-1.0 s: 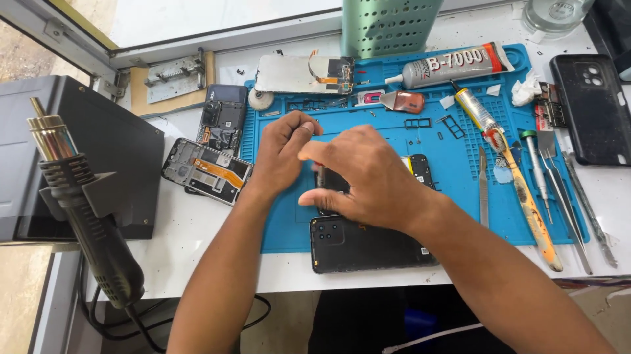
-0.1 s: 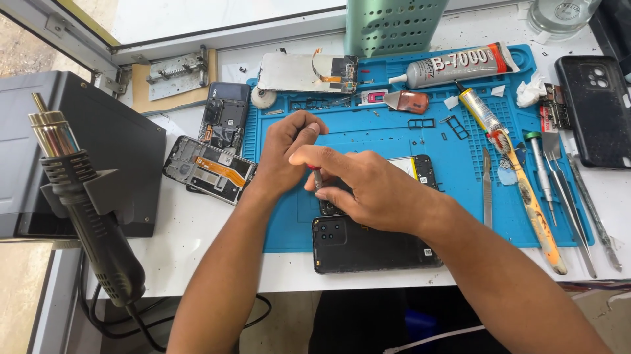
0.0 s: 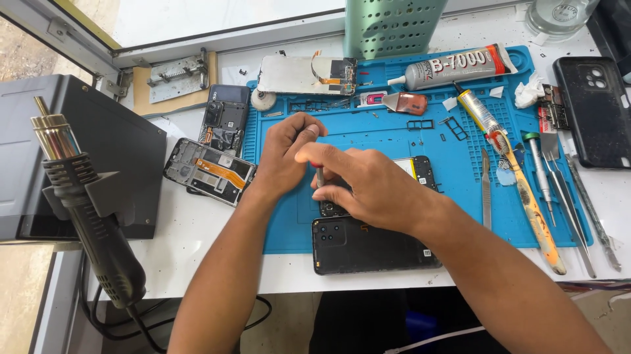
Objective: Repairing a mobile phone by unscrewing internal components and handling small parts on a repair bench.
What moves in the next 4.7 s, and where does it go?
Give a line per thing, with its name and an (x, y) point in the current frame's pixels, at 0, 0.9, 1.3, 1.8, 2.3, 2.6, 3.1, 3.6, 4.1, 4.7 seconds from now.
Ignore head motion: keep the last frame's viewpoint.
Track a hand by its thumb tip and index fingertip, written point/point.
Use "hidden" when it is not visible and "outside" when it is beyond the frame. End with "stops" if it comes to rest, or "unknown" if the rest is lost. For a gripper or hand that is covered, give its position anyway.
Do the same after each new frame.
silver precision screwdriver with red cap: (319, 176) (381, 105) (380, 106) (383, 101) (378, 105) (380, 106) (378, 110) (343, 149) (335, 169) (324, 190)
left hand: (312, 123)/(327, 131) (332, 147)/(339, 136) (338, 142)/(341, 138) (330, 134)/(333, 144) (334, 138)/(333, 147) (335, 141)/(335, 145) (315, 132)/(333, 133) (302, 138)/(328, 136) stops
right hand: (316, 195)/(294, 150) (364, 102)/(398, 64) (362, 105)/(395, 65) (369, 99)/(407, 57) (362, 108)/(397, 58) (362, 110)/(397, 59) (362, 112)/(393, 63) (330, 159)/(334, 107) (328, 185)/(311, 140) (322, 206)/(296, 175)

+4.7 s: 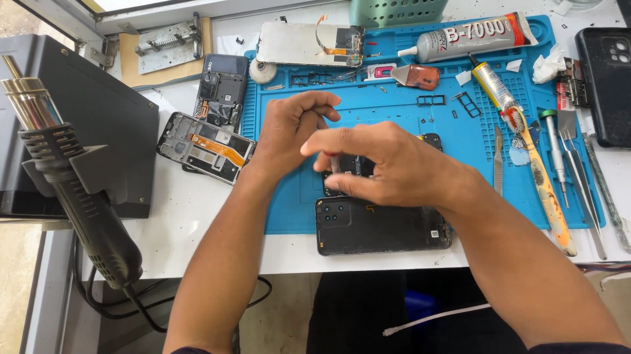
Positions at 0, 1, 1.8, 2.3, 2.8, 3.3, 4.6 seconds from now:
silver precision screwdriver with red cap: (334, 165) (341, 155) (337, 156) (388, 84) (389, 77) (390, 76) (384, 100)
left hand: (310, 111)/(337, 105) (316, 107)/(331, 87) (322, 108)/(337, 92) (340, 115)/(345, 122) (347, 118)/(357, 115) (336, 112)/(346, 123) (326, 103)/(339, 116)
right hand: (332, 182)/(306, 148) (320, 180)/(320, 138) (324, 184)/(311, 135) (374, 90)/(393, 34) (380, 85)/(405, 25) (379, 82)/(407, 24) (367, 114)/(374, 41)

